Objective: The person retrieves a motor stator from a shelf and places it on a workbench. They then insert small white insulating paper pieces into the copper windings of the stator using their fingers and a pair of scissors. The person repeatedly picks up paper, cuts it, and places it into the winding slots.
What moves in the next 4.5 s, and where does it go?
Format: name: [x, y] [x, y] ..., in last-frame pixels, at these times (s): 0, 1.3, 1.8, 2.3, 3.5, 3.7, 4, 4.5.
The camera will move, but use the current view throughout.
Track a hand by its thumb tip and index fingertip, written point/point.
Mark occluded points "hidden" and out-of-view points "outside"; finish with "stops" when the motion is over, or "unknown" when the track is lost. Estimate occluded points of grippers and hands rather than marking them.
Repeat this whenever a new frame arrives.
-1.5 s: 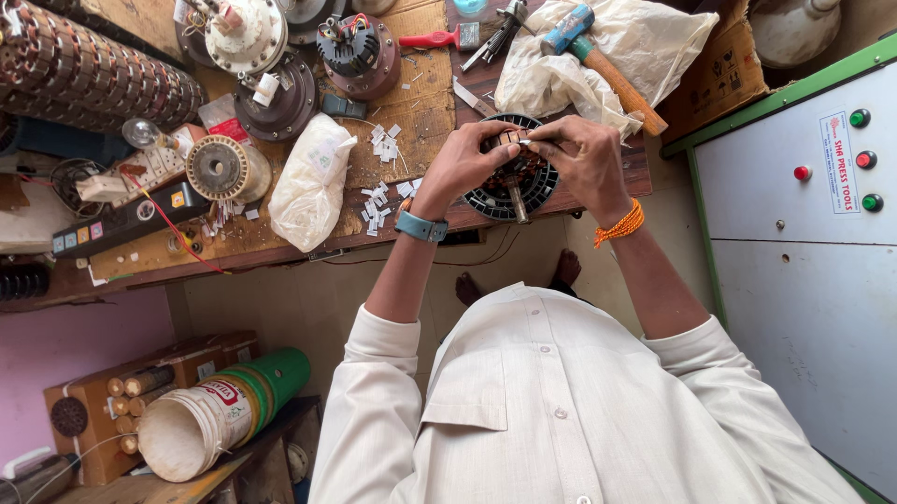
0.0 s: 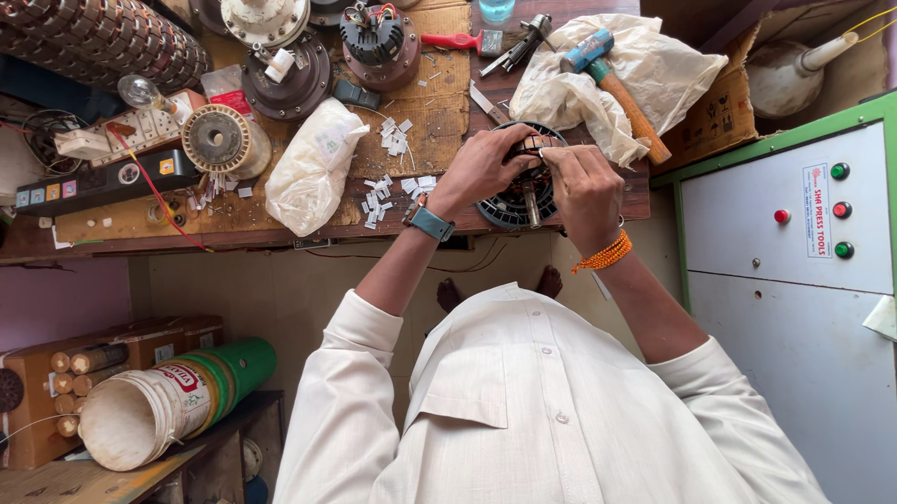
copper-wound motor stator with shaft: [530, 157] [529, 198] [535, 200] [534, 199] [526, 202] stops
left hand: [537, 160]/[535, 138] [540, 219]/[532, 191] [543, 231]/[532, 193] [539, 219]/[537, 190] [531, 227]/[531, 182] [524, 222]/[523, 181] [524, 217]/[523, 187] [533, 215]/[525, 191]
right hand: [550, 160]/[548, 150] [543, 215]/[549, 186] [542, 223]/[548, 191] [540, 216]/[547, 189] [535, 226]/[542, 184] [532, 219]/[540, 185] stops

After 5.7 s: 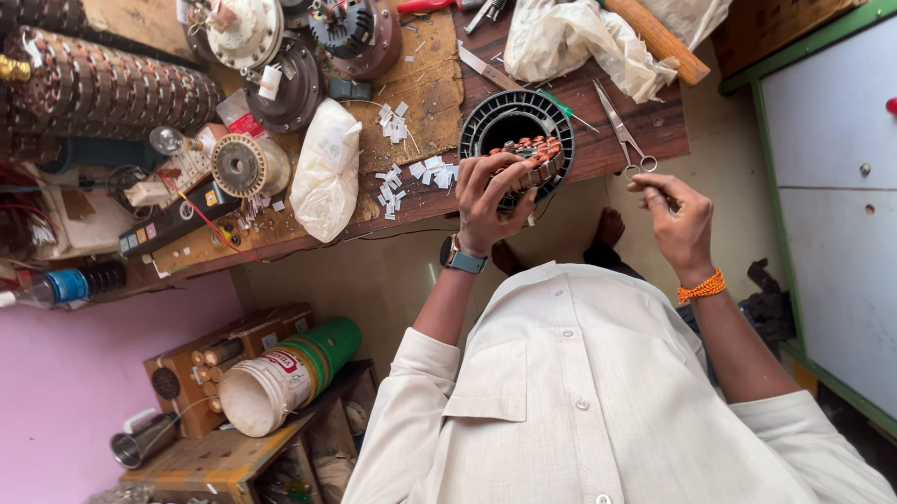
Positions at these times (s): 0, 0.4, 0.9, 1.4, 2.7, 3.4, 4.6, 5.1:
left hand: [532, 185]/[526, 165] [524, 198]/[510, 172] [519, 196]/[516, 173] [543, 192]/[524, 156] [549, 190]/[515, 143] [510, 192]/[495, 149] [413, 187]/[404, 180] [419, 166]/[411, 160]
right hand: [649, 187]/[636, 175] [670, 204]/[660, 193] [680, 172]/[667, 167] [660, 161]/[648, 152] [665, 173]/[651, 165] [594, 122]/[588, 118] [676, 167]/[666, 163] [683, 167]/[675, 163]

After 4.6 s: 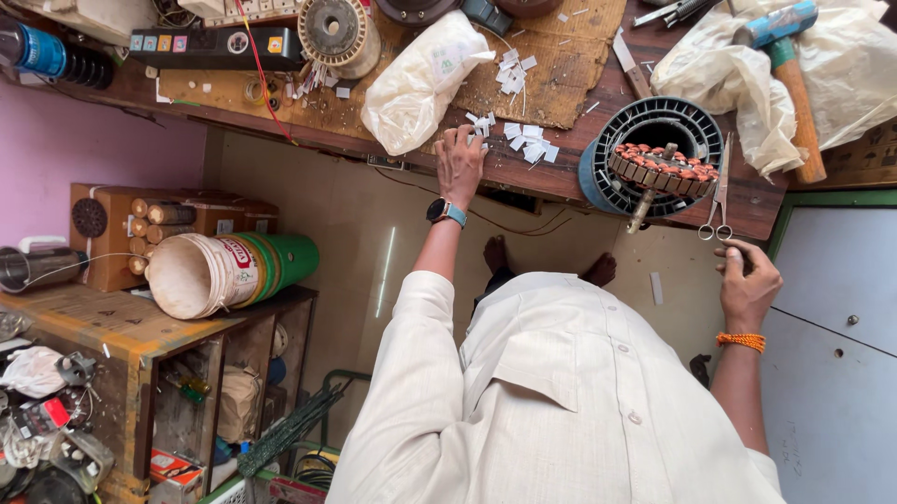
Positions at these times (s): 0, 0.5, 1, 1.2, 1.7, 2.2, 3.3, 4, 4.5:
steel scissors: [720, 193] [720, 193] [722, 186] [714, 194] [804, 241] [758, 222] [696, 225] [696, 221] [723, 191]
small white insulating paper piece: hidden [511, 123] [533, 148] [523, 136] [552, 130] [686, 160] [713, 155] [709, 145] [675, 177]
left hand: [486, 147]/[481, 136] [512, 130]/[509, 120] [529, 157]/[530, 153] [520, 139]/[521, 137] [547, 133]/[552, 123] [672, 158]/[676, 154] [706, 152]/[712, 147] [704, 142]/[708, 140] [665, 178]/[671, 176]
right hand: [735, 249]/[727, 241] [740, 252]/[733, 245] [704, 223]/[722, 204] [697, 232]/[732, 204] [718, 256]/[723, 245] [678, 284]/[672, 237] [651, 283]/[641, 243] [649, 280]/[641, 259] [709, 228]/[732, 214]

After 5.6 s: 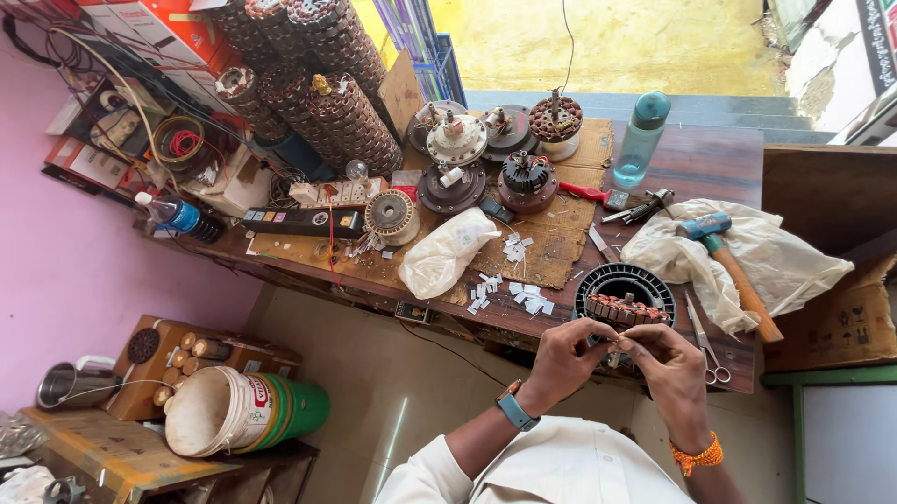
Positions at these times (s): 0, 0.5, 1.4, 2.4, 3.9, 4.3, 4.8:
copper-wound motor stator with shaft: [625, 311] [625, 311] [625, 311] [634, 327] [644, 305] [640, 306] [642, 312]
small white insulating paper piece: [617, 342] [636, 358] [630, 366] [693, 381] [655, 314] [656, 308] [651, 317]
left hand: [612, 345]/[614, 334] [629, 364]/[635, 349] [621, 368]/[627, 361] [619, 350]/[643, 300] [640, 320]/[661, 295] [640, 320]/[663, 279] [642, 322]/[646, 305]
right hand: [623, 343]/[623, 333] [649, 362]/[660, 358] [636, 383]/[636, 365] [698, 382]/[703, 372] [662, 318]/[665, 311] [659, 311]/[667, 302] [655, 324]/[663, 317]

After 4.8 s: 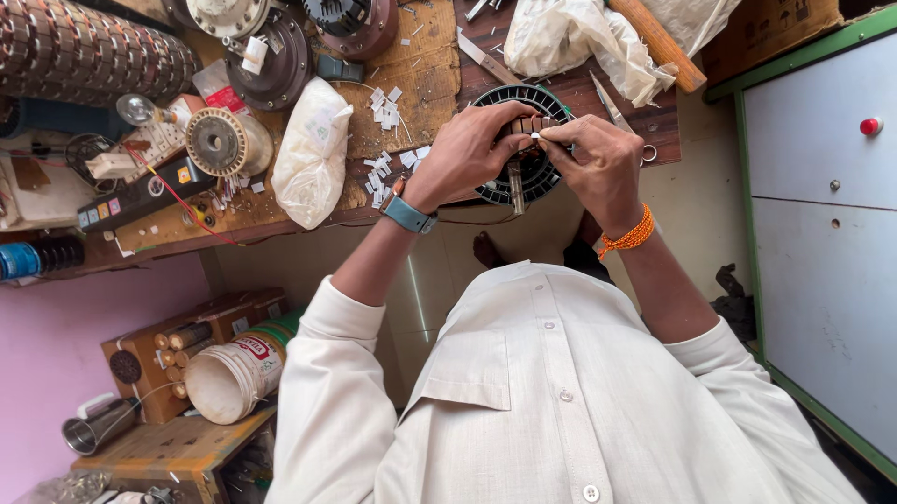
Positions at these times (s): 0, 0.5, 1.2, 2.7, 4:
copper-wound motor stator with shaft: [521, 136] [522, 139] [520, 129] [516, 165] [520, 157]
left hand: [531, 142]/[532, 116] [531, 148]/[533, 116] [527, 142]/[540, 108] [529, 178]/[519, 149] [525, 179]/[529, 154]
right hand: [542, 141]/[548, 129] [542, 150]/[544, 140] [534, 132]/[538, 126] [529, 178]/[541, 147] [645, 203]/[633, 199]

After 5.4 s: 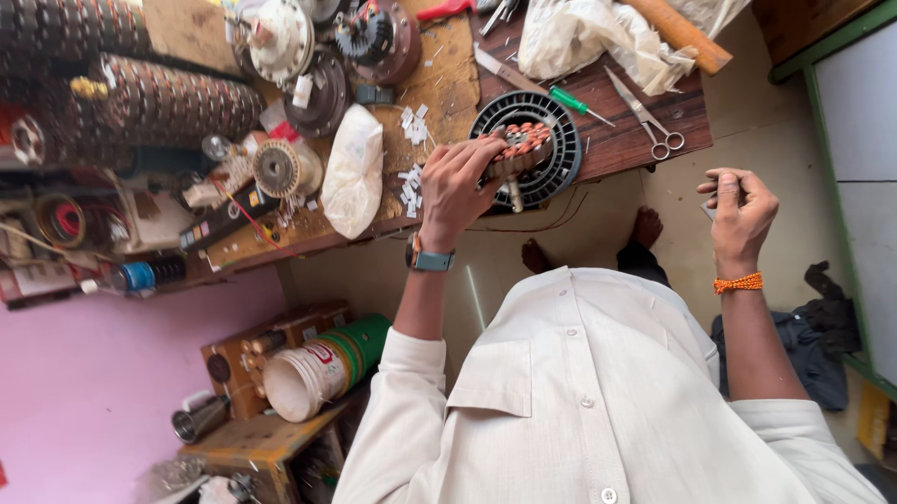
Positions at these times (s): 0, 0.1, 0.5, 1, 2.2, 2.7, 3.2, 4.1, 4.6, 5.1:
steel scissors: [642, 115] [642, 115] [642, 115] [642, 115] [642, 115] [642, 115] [641, 108] [695, 156] [554, 222] [565, 224]
small white insulating paper piece: hidden hidden hidden hidden [475, 204] [465, 206] [489, 199] [455, 171] [544, 167] [561, 166]
left hand: [499, 172]/[501, 144] [510, 171]/[509, 142] [446, 177]/[439, 159] [420, 207]/[415, 197] [473, 215]/[469, 203] [466, 206]/[464, 200] [489, 198]/[490, 199] [445, 178]/[447, 172] [531, 167]/[540, 158] [547, 167]/[557, 161]
right hand: [725, 172]/[709, 176] [726, 169]/[710, 174] [687, 187]/[674, 190] [674, 191]/[665, 193] [673, 150]/[669, 154] [687, 125]/[690, 118] [667, 139]/[671, 118] [660, 206]/[670, 189] [569, 289]/[553, 238] [580, 290]/[560, 237]

